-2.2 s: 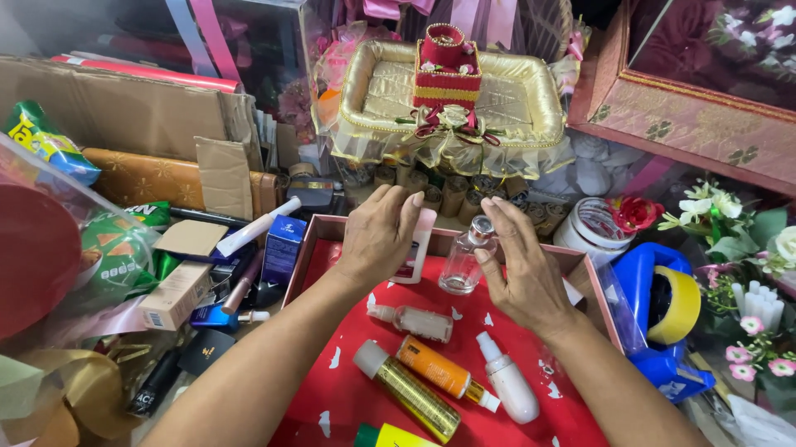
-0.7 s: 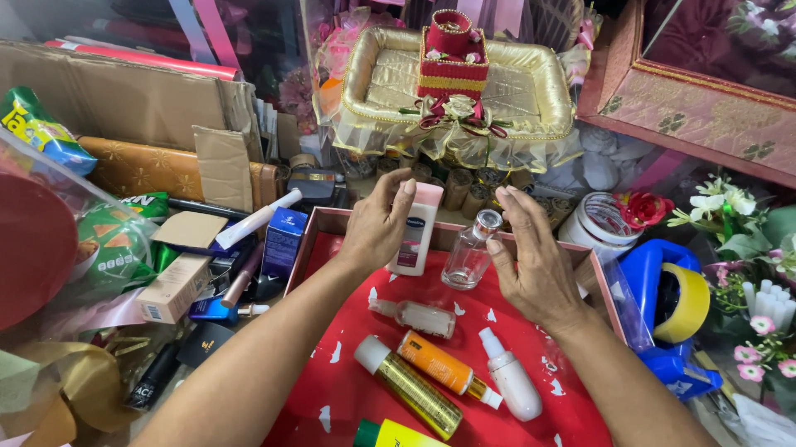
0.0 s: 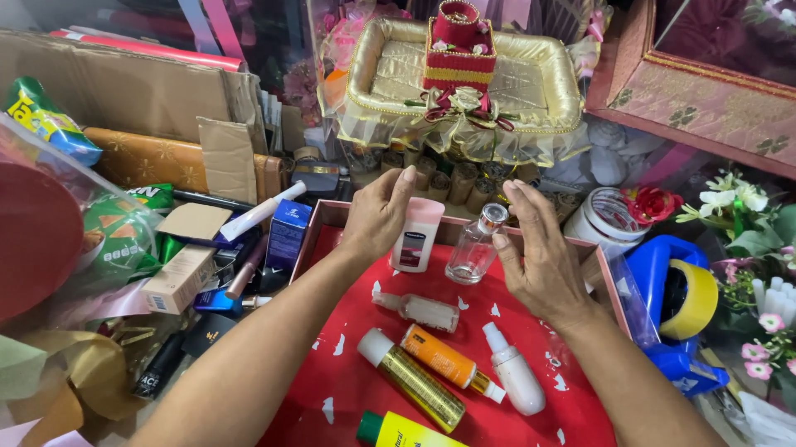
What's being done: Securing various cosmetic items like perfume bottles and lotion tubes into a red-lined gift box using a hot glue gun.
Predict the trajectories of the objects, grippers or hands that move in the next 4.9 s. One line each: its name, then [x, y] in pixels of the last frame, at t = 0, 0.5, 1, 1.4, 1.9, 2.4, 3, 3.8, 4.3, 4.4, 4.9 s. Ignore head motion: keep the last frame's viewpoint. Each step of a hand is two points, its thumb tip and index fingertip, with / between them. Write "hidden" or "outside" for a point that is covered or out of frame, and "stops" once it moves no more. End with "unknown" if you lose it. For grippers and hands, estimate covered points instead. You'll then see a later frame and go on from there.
left hand: [414, 171]/[423, 174] [417, 194]/[436, 179] [414, 197]/[440, 182] [411, 199]/[439, 185] [413, 194]/[441, 186] [413, 193]/[441, 187] [425, 188]/[440, 184] [425, 180]/[446, 190] [412, 172]/[437, 192] [411, 175]/[433, 195] [410, 170]/[425, 189]
right hand: [498, 233]/[506, 181] [495, 237]/[502, 186] [491, 239]/[498, 187] [488, 242]/[492, 192] [491, 243]/[496, 191] [500, 242]/[523, 186] [487, 248]/[500, 195] [479, 245]/[487, 191] stops

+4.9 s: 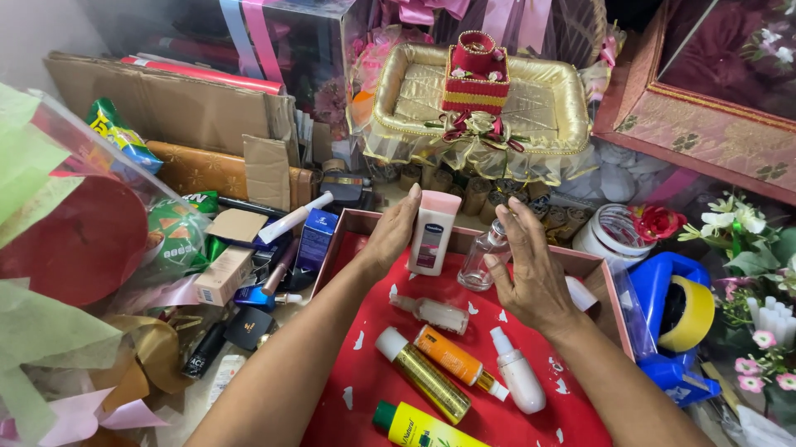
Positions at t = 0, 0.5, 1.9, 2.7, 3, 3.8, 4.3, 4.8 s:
yellow bottle with green cap: [429, 430] [429, 430] [429, 430] [429, 430] [429, 430] [429, 430] [448, 412] [469, 394]
left hand: [425, 186]/[440, 201] [442, 209]/[447, 216] [426, 190]/[439, 207] [432, 198]/[442, 219] [444, 207]/[445, 225] [421, 189]/[433, 220] [416, 184]/[438, 225] [413, 183]/[443, 217]
right hand: [489, 256]/[497, 207] [486, 258]/[495, 210] [553, 210]/[559, 156] [466, 277]/[457, 253] [457, 287]/[448, 265] [373, 388]/[388, 362] [381, 437]/[386, 406] [454, 345]/[437, 328]

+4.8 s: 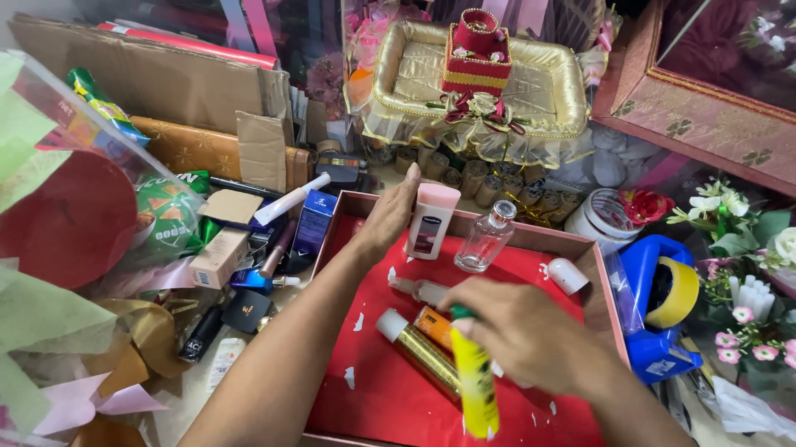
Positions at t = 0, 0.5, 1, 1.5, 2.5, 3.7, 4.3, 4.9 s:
yellow bottle with green cap: [474, 372] [511, 306] [541, 286] [544, 320] [522, 337] [504, 318] [498, 327] [496, 326]
left hand: [416, 165]/[443, 201] [404, 164]/[419, 164] [514, 247]/[538, 219] [562, 333]/[570, 316] [546, 344]/[536, 355] [510, 349]/[527, 320] [499, 332]/[519, 332] [500, 334]/[518, 331]
right hand: [460, 326]/[441, 310] [522, 264]/[510, 248] [574, 220]/[558, 227] [561, 242]/[540, 238] [572, 410]/[575, 398] [755, 425]/[755, 440] [681, 341]/[689, 355] [704, 367]/[701, 381]

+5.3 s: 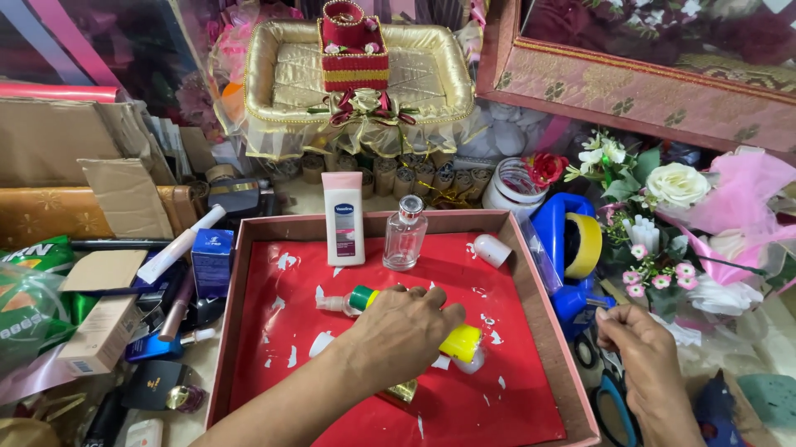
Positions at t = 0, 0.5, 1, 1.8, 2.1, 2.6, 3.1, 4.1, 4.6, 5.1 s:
yellow bottle with green cap: [419, 322] [418, 322] [418, 320] [423, 316] [429, 322] [433, 325] [434, 324] [454, 352] [426, 345] [413, 366]
gold spray can with white cap: [391, 386] [391, 386] [391, 386] [391, 386] [391, 386] [391, 386] [391, 386] [391, 386] [391, 386] [353, 381]
left hand: [429, 326]/[445, 320] [429, 325]/[445, 317] [426, 326]/[446, 317] [443, 344]/[451, 312] [445, 350]/[457, 317] [452, 353]/[459, 320] [499, 396]/[449, 326] [514, 406]/[478, 339] [465, 376]/[454, 330] [358, 237]/[332, 230]
right hand: [599, 313]/[606, 327] [591, 316]/[597, 333] [593, 317]/[601, 339] [577, 368]/[571, 371] [516, 374]/[507, 374] [500, 354]/[497, 354] [506, 362]/[493, 357] [532, 385]/[513, 338] [466, 366]/[468, 337] [454, 394]/[450, 356]

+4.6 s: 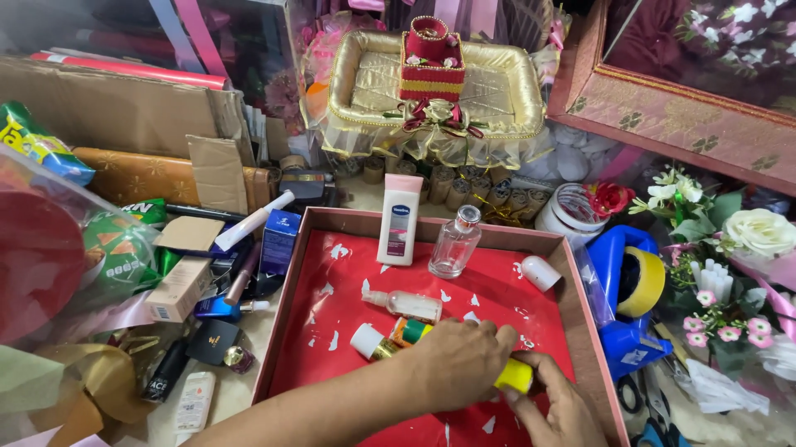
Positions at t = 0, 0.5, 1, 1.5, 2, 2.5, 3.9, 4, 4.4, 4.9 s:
white Vaseline lotion bottle with pink cap: [399, 220] [402, 219] [389, 225] [388, 224] [403, 231] [400, 229] [421, 258] [420, 264] [413, 287] [419, 353]
clear glass perfume bottle: [455, 243] [455, 243] [455, 243] [455, 243] [455, 243] [455, 243] [459, 249] [462, 251] [479, 275] [477, 359]
yellow bottle with green cap: [468, 355] [449, 374] [435, 399] [435, 399] [435, 399] [435, 399] [435, 399] [435, 399] [435, 399] [448, 418]
gold spray can with white cap: [382, 350] [397, 373] [379, 398] [379, 398] [379, 398] [379, 398] [379, 398] [379, 398] [379, 398] [398, 429]
orange pump bottle: [400, 333] [400, 333] [400, 333] [400, 333] [400, 333] [400, 333] [400, 333] [400, 333] [400, 333] [448, 372]
pale pink bottle cap: [540, 273] [540, 273] [540, 273] [540, 273] [540, 273] [540, 273] [540, 273] [540, 273] [540, 273] [537, 338]
left hand: [504, 393]/[497, 345] [411, 241]/[386, 230] [400, 244]/[394, 229] [398, 238]/[394, 226] [402, 248]/[394, 236] [404, 246]/[398, 228] [411, 274]/[419, 254] [410, 278]/[421, 256] [398, 291]/[422, 269] [412, 371]/[434, 339]
right hand: [505, 384]/[509, 356] [487, 411]/[487, 372] [458, 364]/[459, 329] [405, 315]/[414, 279] [406, 314]/[414, 278] [404, 316]/[411, 279] [453, 264]/[452, 234] [456, 266]/[456, 237] [481, 292]/[481, 259] [481, 429]/[470, 371]

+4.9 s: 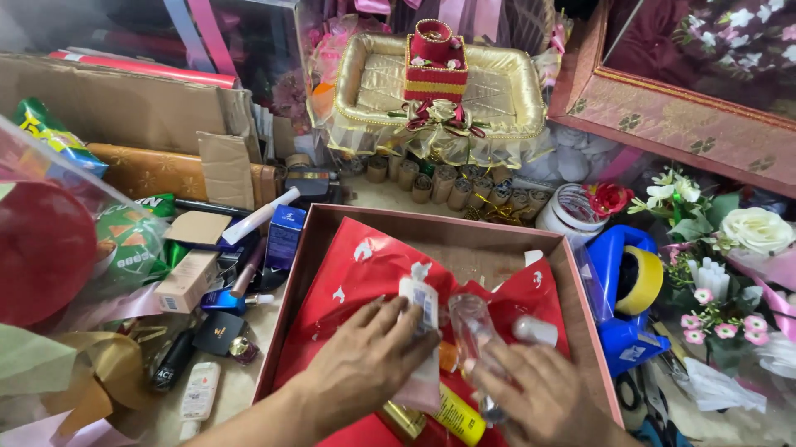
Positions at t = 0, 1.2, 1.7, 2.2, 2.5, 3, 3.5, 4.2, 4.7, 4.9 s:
white Vaseline lotion bottle with pink cap: [420, 345] [428, 391] stops
clear glass perfume bottle: [478, 351] [481, 371] stops
yellow bottle with green cap: [448, 409] [376, 395] stops
gold spray can with white cap: [399, 417] [382, 389] [382, 389] [382, 389] hidden hidden hidden hidden hidden hidden
pale pink bottle cap: [536, 332] [541, 350] stops
red liner sheet with white back: [423, 348] [450, 345] [429, 351] [427, 355] [418, 353] [412, 352] stops
blue hot glue gun: hidden hidden hidden [739, 362] [501, 257] [363, 240] [368, 234] [403, 234] [392, 238] [397, 240]
left hand: [414, 362]/[436, 331] [380, 269]/[397, 229] [381, 267]/[380, 240] [392, 384]/[401, 381] [392, 383]/[402, 386] [381, 375]/[392, 377] stops

